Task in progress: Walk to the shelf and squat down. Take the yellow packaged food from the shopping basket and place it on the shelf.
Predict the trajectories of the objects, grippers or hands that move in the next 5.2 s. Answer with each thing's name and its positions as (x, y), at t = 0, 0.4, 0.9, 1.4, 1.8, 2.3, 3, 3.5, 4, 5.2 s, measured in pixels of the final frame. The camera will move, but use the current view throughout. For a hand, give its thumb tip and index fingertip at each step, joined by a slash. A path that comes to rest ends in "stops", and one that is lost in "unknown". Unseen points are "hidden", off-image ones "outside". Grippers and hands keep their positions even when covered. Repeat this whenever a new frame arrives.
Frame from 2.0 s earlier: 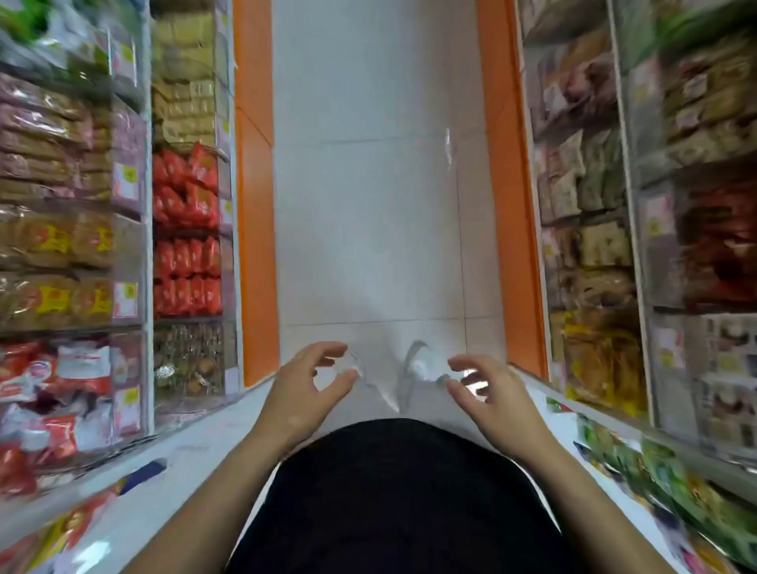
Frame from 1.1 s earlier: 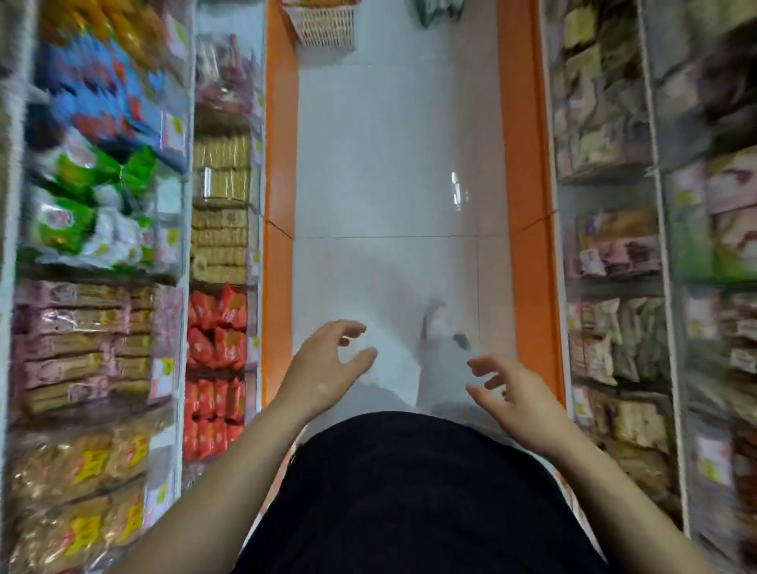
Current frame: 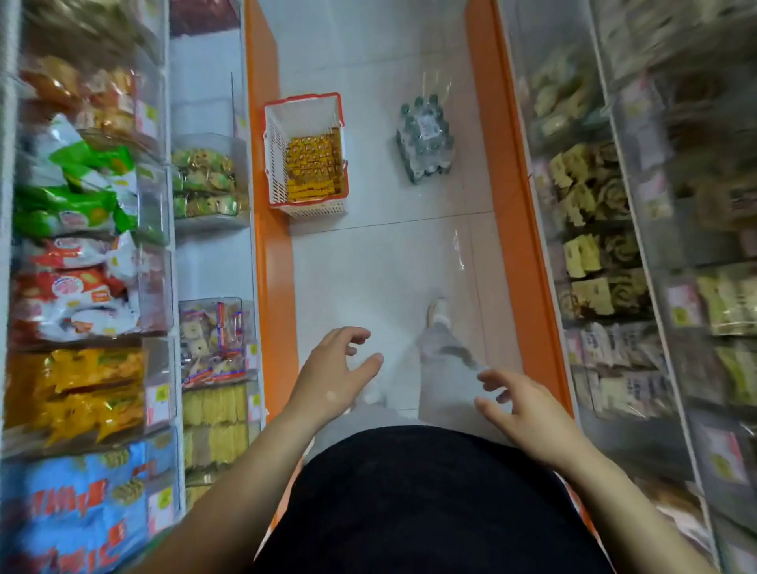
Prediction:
left hand: (379, 354)/(371, 334) (361, 226)/(354, 217) (362, 15)/(355, 18) outside outside outside (295, 140)/(293, 148) (306, 156)/(291, 158) (301, 151)/(286, 157) (271, 78)/(267, 88)
right hand: (475, 398)/(475, 372) (462, 185)/(459, 179) (458, 31)/(461, 38) outside outside outside (298, 125)/(292, 130) (300, 152)/(293, 148) (293, 148)/(288, 144) (266, 84)/(266, 88)

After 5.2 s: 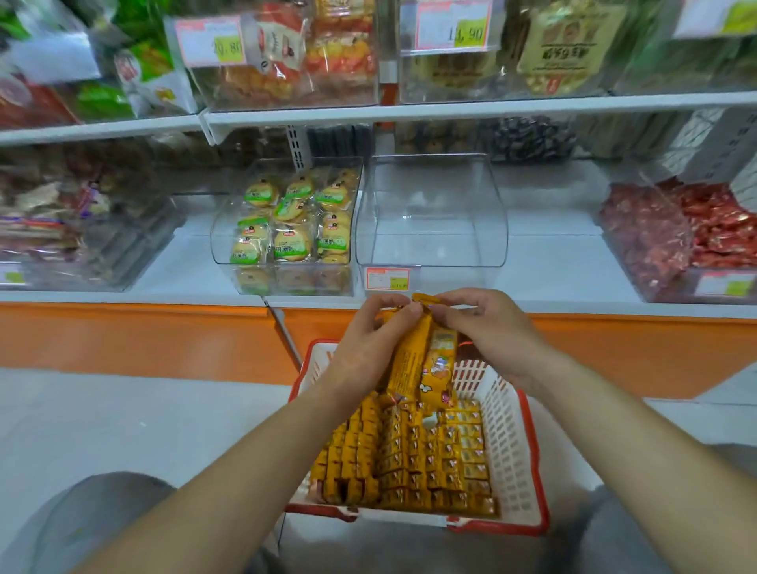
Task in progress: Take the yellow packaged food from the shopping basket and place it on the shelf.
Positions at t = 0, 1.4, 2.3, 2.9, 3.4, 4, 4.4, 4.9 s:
yellow snack packet: (439, 365) (371, 282) (390, 197) (382, 202) (376, 196) stops
yellow snack packet: (409, 353) (344, 278) (308, 230) (320, 242) (354, 236) (391, 245) (403, 230) (405, 193)
yellow snack packet: hidden hidden hidden hidden hidden (359, 241) (349, 235) (341, 235)
yellow snack packet: hidden (320, 265) (285, 219) (299, 229) (335, 231) (335, 238) (325, 230) (318, 229)
left hand: (424, 306)/(417, 303) (366, 258)/(334, 243) (325, 219)/(296, 196) (336, 232)/(307, 207) (374, 228)/(351, 211) (372, 239)/(353, 212) (359, 231)/(339, 201) (350, 231)/(329, 202)
right hand: (429, 304)/(424, 305) (372, 278)/(370, 253) (391, 197)/(397, 177) (382, 200)/(390, 186) (358, 253)/(360, 222) (389, 270)/(378, 243) (410, 246)/(394, 219) (410, 191)/(417, 172)

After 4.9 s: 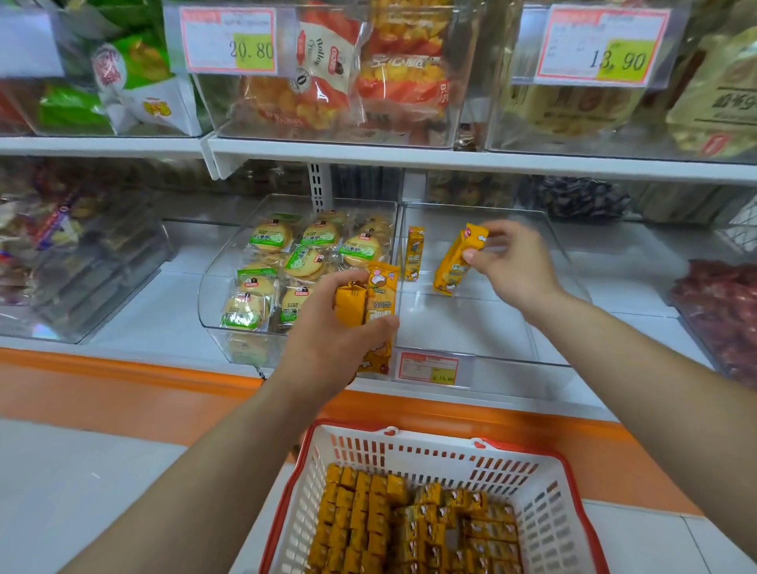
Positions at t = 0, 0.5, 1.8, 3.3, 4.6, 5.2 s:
yellow snack packet: (459, 258) (430, 256) stops
yellow snack packet: (380, 317) (361, 292) (484, 327) (447, 258) (454, 257) (454, 257)
yellow snack packet: (349, 305) (333, 287) (391, 339) (384, 290) (458, 335) (451, 297)
left hand: (393, 312)/(368, 270) (370, 290)/(346, 257) (443, 327)/(428, 302) (403, 298)/(390, 275) (468, 346)/(446, 318) (439, 301)/(429, 279)
right hand: (464, 254)/(473, 232) (431, 248)/(441, 234) (513, 332)/(530, 322) (448, 248)/(459, 230) (485, 333)/(478, 318) (457, 294)/(459, 263)

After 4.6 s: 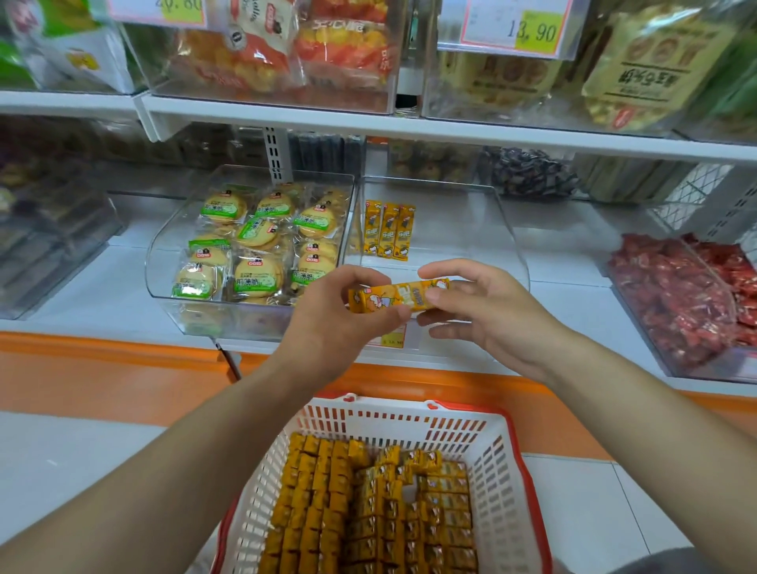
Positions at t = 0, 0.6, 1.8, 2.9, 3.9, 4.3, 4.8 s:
yellow snack packet: (400, 296) (397, 263) (419, 234) stops
left hand: (408, 306)/(389, 281) (384, 266)/(375, 245) (361, 287)/(336, 247) (379, 473)/(368, 442) (387, 472)/(384, 436) (393, 467)/(389, 442) (402, 452)/(391, 433)
right hand: (423, 293)/(418, 280) (402, 260)/(405, 231) (422, 243)/(428, 229) (411, 457)/(420, 455) (408, 466)/(412, 477) (406, 461)/(414, 459) (410, 462)/(430, 440)

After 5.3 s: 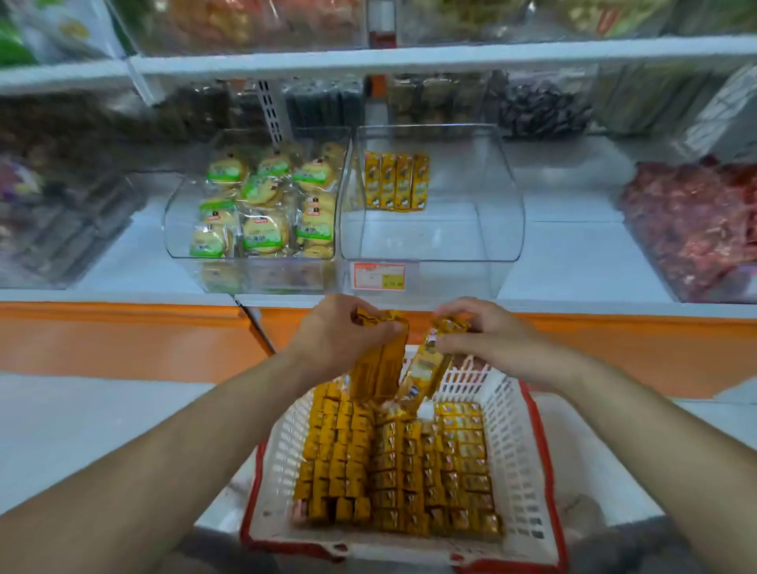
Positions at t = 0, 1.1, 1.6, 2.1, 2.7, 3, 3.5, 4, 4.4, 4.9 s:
yellow snack packet: (454, 331) (421, 325) (409, 302) (416, 265) (440, 191) (442, 179) (434, 181) stops
yellow snack packet: (423, 369) (385, 338) (349, 302) (339, 289) (329, 242) (347, 246) (344, 252) (378, 253) (412, 219) (440, 205)
yellow snack packet: (390, 357) (353, 333) (318, 292) (308, 281) (302, 237) (327, 235) (323, 242) (350, 254) (344, 259) (348, 250)
yellow snack packet: (367, 357) (333, 325) (295, 292) (285, 282) (282, 239) (313, 240) (309, 246) (330, 258) (325, 267) (326, 255)
left hand: (401, 319)/(384, 323) (388, 294)/(387, 282) (351, 267)/(341, 228) (341, 252)/(327, 217) (328, 200)/(307, 177) (352, 210)/(330, 181) (348, 214)/(327, 189) (375, 210)/(353, 195) (366, 226)/(350, 204) (362, 215)/(341, 183)
right hand: (432, 346)/(427, 319) (385, 285)/(383, 284) (393, 319)/(388, 259) (427, 272)/(424, 239) (437, 184)/(447, 166) (444, 170)/(446, 161) (438, 167)/(459, 160) (362, 269)/(364, 231) (415, 225)/(431, 210) (449, 198)/(450, 176)

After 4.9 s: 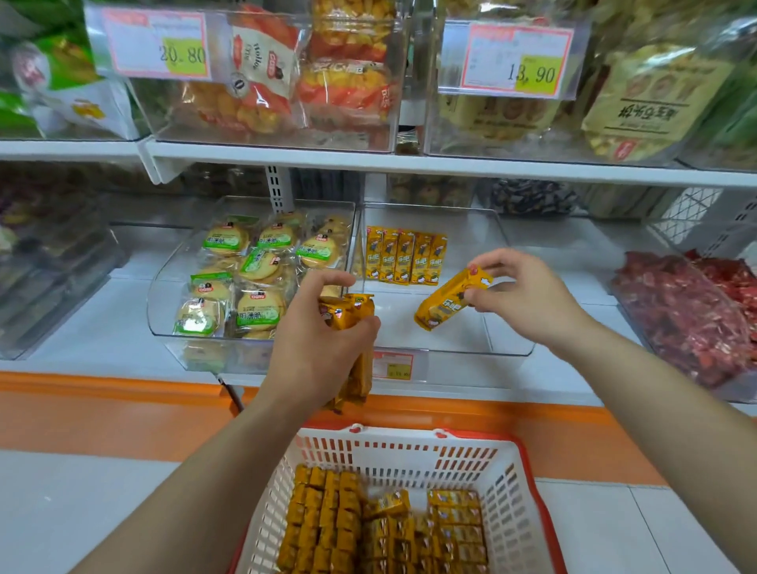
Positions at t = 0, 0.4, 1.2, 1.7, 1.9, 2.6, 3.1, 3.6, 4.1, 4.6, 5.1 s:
yellow snack packet: (453, 297) (459, 263) (449, 262) stops
yellow snack packet: (361, 349) (371, 333) (385, 337) (426, 338) (444, 315) (475, 268) (473, 257) (470, 258) (477, 260) stops
yellow snack packet: (337, 354) (348, 335) (358, 350) (372, 366) (370, 386) (384, 348) (395, 332) (395, 332) (429, 325) (480, 353) (452, 261)
left hand: (377, 311)/(358, 279) (383, 300)/(366, 274) (391, 303)/(376, 281) (405, 310)/(393, 299) (419, 321)/(392, 321) (400, 330)/(398, 299) (409, 313)/(405, 298) (409, 313)/(390, 292) (436, 302)/(420, 304) (488, 357)/(467, 323) (466, 270)/(440, 237)
right hand: (463, 292)/(466, 272) (463, 252)/(460, 242) (443, 249)/(445, 238) (426, 357)/(425, 324) (463, 308)/(471, 286) (488, 266)/(487, 247) (475, 249)/(467, 233) (479, 241)/(471, 230) (454, 346)/(449, 321) (486, 314)/(483, 302) (506, 303)/(539, 259)

